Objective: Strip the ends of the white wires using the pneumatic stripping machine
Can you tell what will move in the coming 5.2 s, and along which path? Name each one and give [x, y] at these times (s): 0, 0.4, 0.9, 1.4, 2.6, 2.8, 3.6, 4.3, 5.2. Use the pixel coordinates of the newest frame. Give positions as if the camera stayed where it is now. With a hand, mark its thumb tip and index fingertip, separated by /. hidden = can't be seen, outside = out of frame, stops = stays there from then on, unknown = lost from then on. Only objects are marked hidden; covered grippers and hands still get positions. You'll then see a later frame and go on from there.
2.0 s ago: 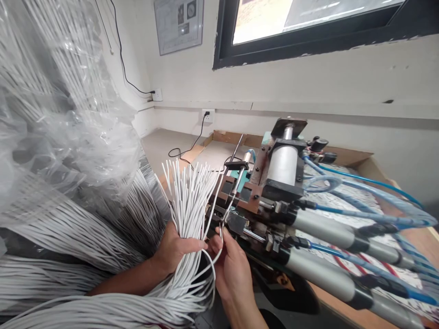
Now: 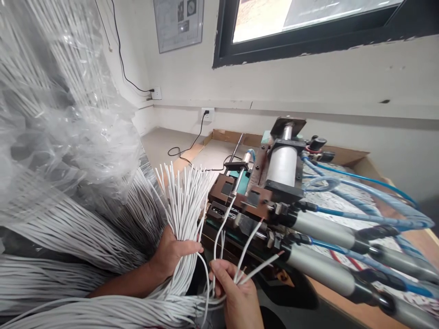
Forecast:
large bundle of white wires: [186, 227] [188, 228] [194, 235] [189, 229] [190, 201] [192, 200] [192, 220] [194, 216] [192, 223]
small bunch of white wires: [230, 271] [227, 259] hidden hidden hidden hidden hidden hidden hidden
small bunch of white wires: hidden hidden [219, 226] [223, 231] [235, 246] [236, 245] [240, 253] [242, 239] [238, 244]
left hand: [201, 247]/[197, 237] [206, 252]/[199, 239] [210, 262]/[208, 243] [203, 252]/[201, 243] [209, 215]/[205, 214] [209, 214]/[208, 211] [210, 240]/[205, 236] [210, 235]/[205, 230] [209, 244]/[204, 234]
right hand: [213, 260]/[211, 273] [205, 259]/[205, 265] [220, 233]/[213, 230] [220, 236]/[214, 236] [222, 228]/[217, 229] [224, 226]/[218, 226] [221, 235]/[214, 234] [225, 221]/[218, 226] [218, 232]/[212, 232]

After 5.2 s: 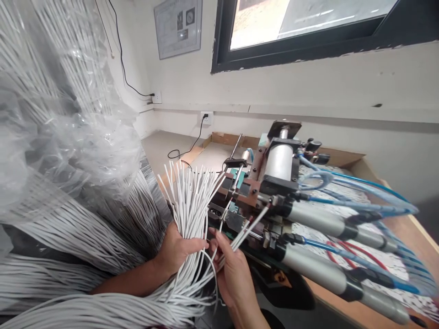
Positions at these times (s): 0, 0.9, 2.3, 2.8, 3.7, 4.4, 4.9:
large bundle of white wires: [191, 224] hidden [188, 228] [188, 231] [191, 229] [186, 213] [187, 211]
small bunch of white wires: [236, 243] [240, 268] [238, 268] [235, 258] [238, 248] [242, 245] [237, 240]
right hand: [216, 231]/[211, 232] [220, 250]/[218, 251] [214, 257]/[211, 266] [210, 247]/[207, 245] [210, 238]/[208, 236] [220, 225]/[224, 228] [214, 229]/[211, 230]

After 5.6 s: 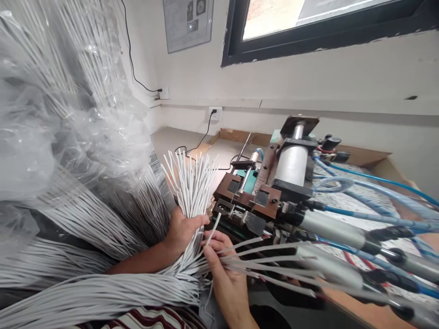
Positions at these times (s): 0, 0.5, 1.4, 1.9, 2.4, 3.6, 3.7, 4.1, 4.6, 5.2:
large bundle of white wires: [193, 206] [190, 202] [203, 194] [206, 193] [204, 205] [201, 222] stops
small bunch of white wires: [240, 260] [251, 240] [260, 234] [259, 235] [257, 239] [255, 250] [256, 255] [255, 249] [254, 251] [248, 235]
left hand: [209, 216]/[206, 216] [207, 212]/[205, 213] [221, 205]/[219, 206] [223, 203]/[222, 205] [221, 218]/[216, 212] [216, 243]/[214, 231] unknown
right hand: [210, 246]/[205, 246] [232, 227]/[224, 235] [235, 220]/[224, 224] [235, 217]/[226, 224] [231, 222]/[223, 222] [223, 236]/[220, 239] [226, 240]/[223, 242] [227, 236]/[225, 244] [224, 236]/[223, 238] [222, 225]/[219, 225]

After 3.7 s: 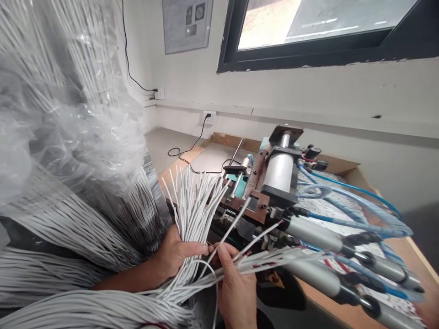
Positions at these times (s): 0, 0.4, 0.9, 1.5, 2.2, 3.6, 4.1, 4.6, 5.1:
large bundle of white wires: [193, 228] [191, 226] [191, 228] [190, 227] [191, 226] [188, 226] [182, 224] [181, 212] [180, 206]
small bunch of white wires: [247, 262] [246, 255] [244, 258] [240, 242] [240, 242] [241, 256] [238, 253] [241, 271] [250, 314]
right hand: [218, 247]/[214, 249] [219, 242]/[217, 251] [216, 243]/[214, 244] [214, 231]/[211, 231] [215, 231]/[211, 230] [216, 244]/[215, 247] [206, 248]/[204, 246] [208, 262]/[204, 257] [211, 299]/[207, 299]

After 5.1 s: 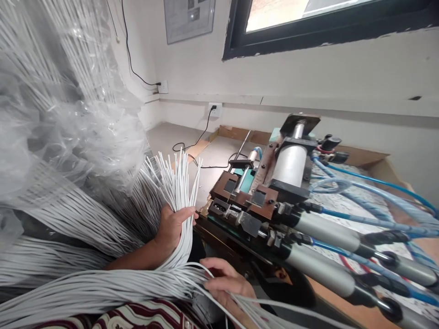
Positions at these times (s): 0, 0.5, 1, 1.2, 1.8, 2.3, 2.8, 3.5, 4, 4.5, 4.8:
large bundle of white wires: [182, 200] [184, 204] [184, 213] [185, 216] [184, 216] [183, 215] [181, 209] [197, 190] [205, 186] [204, 185] [201, 188]
small bunch of white wires: [250, 306] [258, 301] outside outside hidden hidden hidden hidden hidden hidden hidden
single white wire: hidden hidden hidden hidden [216, 306] [226, 271] [206, 244] [234, 218] [236, 212] [234, 208] [231, 209]
left hand: [196, 209]/[195, 210] [198, 215]/[197, 215] [199, 223]/[198, 221] [200, 227]/[198, 224] [199, 227]/[196, 225] [198, 223]/[195, 222] [196, 218]/[195, 224] [213, 196]/[212, 202] [223, 192]/[221, 201] [222, 191]/[221, 199] [217, 196]/[217, 201]
right hand: [211, 290]/[207, 290] [210, 283]/[207, 279] outside outside [222, 313]/[214, 328] [221, 273]/[212, 285] [203, 260]/[193, 254] [230, 224]/[220, 228] [236, 220]/[224, 223] [233, 218]/[223, 222] [229, 218]/[220, 219]

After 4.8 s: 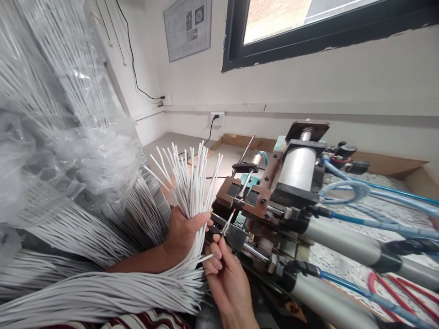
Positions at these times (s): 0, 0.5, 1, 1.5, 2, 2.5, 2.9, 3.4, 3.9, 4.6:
large bundle of white wires: [193, 205] [189, 249] [183, 245] [182, 248] [183, 243] [181, 247] [184, 247] [184, 245] [180, 241] [188, 225]
small bunch of white wires: hidden [218, 233] [223, 245] [223, 267] [229, 266] [226, 271] [231, 270] [230, 276] [228, 269] [241, 270]
left hand: [210, 213]/[210, 219] [203, 266]/[203, 260] [197, 259]/[197, 256] [196, 266]/[197, 258] [197, 259]/[196, 253] [195, 265]/[195, 255] [199, 267]/[199, 253] [196, 262]/[196, 255] [195, 258]/[197, 250] [203, 239]/[202, 232]
right hand: [222, 239]/[215, 238] [214, 242]/[209, 250] [217, 252]/[212, 252] [210, 254]/[208, 253] [218, 248]/[218, 250] [209, 259]/[211, 257] [213, 251]/[211, 254] [211, 259]/[211, 259] [197, 260]/[198, 254] [218, 248]/[222, 251]

